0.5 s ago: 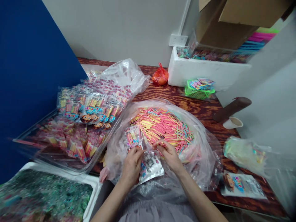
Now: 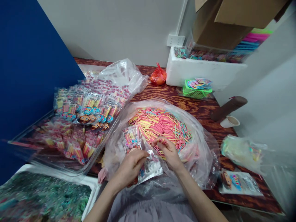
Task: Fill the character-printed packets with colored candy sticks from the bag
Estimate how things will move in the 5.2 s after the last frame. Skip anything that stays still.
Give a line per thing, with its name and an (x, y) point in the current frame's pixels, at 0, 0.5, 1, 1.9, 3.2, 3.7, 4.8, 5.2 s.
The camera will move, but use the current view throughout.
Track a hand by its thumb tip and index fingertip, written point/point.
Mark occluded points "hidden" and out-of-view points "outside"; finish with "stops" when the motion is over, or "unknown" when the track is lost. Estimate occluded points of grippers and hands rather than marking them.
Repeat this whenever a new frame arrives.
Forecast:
character-printed candy packet: (144, 166) (144, 166) (143, 164) (138, 151) (133, 149) stops
small bunch of colored candy sticks: (158, 144) (152, 144) (151, 147) (151, 141) (134, 147) stops
left hand: (147, 158)/(150, 160) (154, 161)/(154, 166) (150, 159)/(151, 163) (135, 144)/(137, 145) (129, 141)/(131, 138) (129, 141)/(130, 138) (128, 142)/(129, 140) (131, 139)/(132, 137)
right hand: (157, 143)/(154, 144) (153, 143)/(150, 145) (151, 144)/(148, 147) (154, 138)/(152, 140) (148, 131)/(146, 132) (153, 141)/(152, 140) (153, 145)/(154, 143) (157, 123)/(159, 116)

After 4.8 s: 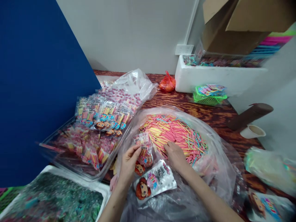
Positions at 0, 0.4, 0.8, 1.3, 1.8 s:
character-printed candy packet: (144, 158) (146, 157) (151, 158) (147, 156) (144, 151)
small bunch of colored candy sticks: (147, 155) (148, 155) (152, 155) (149, 152) (143, 145)
left hand: (141, 149)/(141, 147) (143, 146)/(144, 144) (151, 147)/(152, 145) (147, 145)/(147, 144) (136, 142)/(130, 137)
right hand: (164, 153)/(165, 151) (170, 131)/(172, 124) (161, 138)/(161, 134) (156, 137)/(152, 138) (165, 149)/(164, 147)

